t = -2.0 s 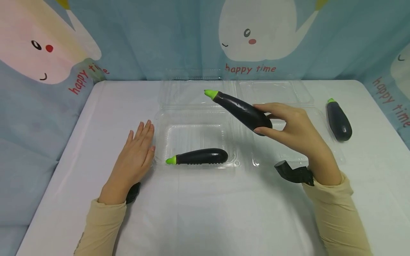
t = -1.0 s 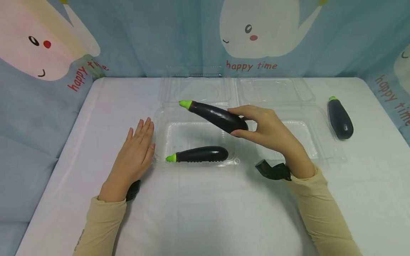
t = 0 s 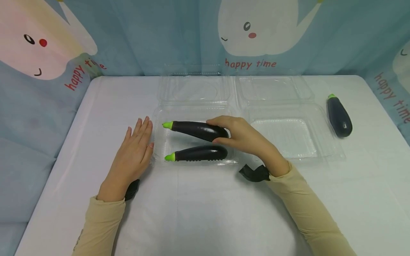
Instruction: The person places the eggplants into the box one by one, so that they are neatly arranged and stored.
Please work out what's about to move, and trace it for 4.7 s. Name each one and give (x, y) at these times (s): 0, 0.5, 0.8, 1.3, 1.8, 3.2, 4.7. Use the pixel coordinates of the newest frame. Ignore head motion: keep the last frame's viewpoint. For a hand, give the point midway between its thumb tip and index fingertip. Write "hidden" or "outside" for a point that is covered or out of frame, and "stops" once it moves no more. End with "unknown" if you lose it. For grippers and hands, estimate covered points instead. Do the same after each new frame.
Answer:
dark purple eggplant with green stem: (197, 130) (198, 133) (199, 136) stops
right hand: (207, 134) (206, 135) (208, 136) (210, 134) (224, 128) (231, 93) (232, 79)

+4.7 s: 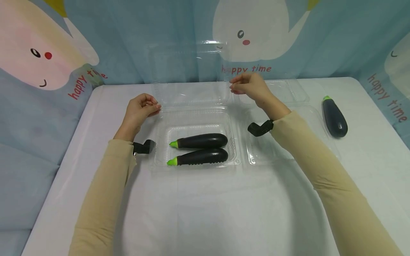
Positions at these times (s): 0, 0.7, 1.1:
left hand: (152, 104) (153, 100) (149, 89)
right hand: (228, 84) (227, 75) (228, 75)

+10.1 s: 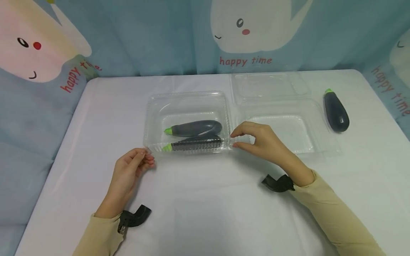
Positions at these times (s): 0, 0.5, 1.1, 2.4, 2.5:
left hand: (143, 152) (146, 156) (194, 180) (252, 163) (252, 162)
right hand: (229, 143) (239, 136) (275, 125) (338, 109) (344, 109)

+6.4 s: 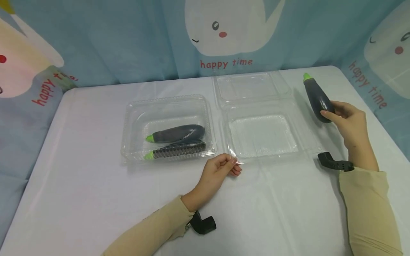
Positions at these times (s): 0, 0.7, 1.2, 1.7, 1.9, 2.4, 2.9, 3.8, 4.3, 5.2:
dark purple eggplant with green stem: (318, 99) (313, 94) (308, 95) (298, 99) (296, 101) (289, 106) (279, 117) (266, 134) (265, 137) (264, 134)
right hand: (325, 106) (321, 103) (316, 104) (307, 107) (305, 108) (299, 114) (291, 123) (278, 136) (276, 139) (287, 126)

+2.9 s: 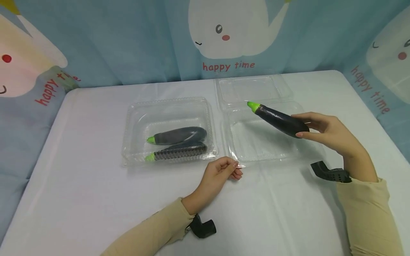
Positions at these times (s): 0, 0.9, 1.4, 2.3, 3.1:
dark purple eggplant with green stem: (281, 120) (267, 137) (266, 140) (266, 137) (266, 137)
right hand: (293, 127) (280, 140) (278, 142) (289, 129) (309, 105)

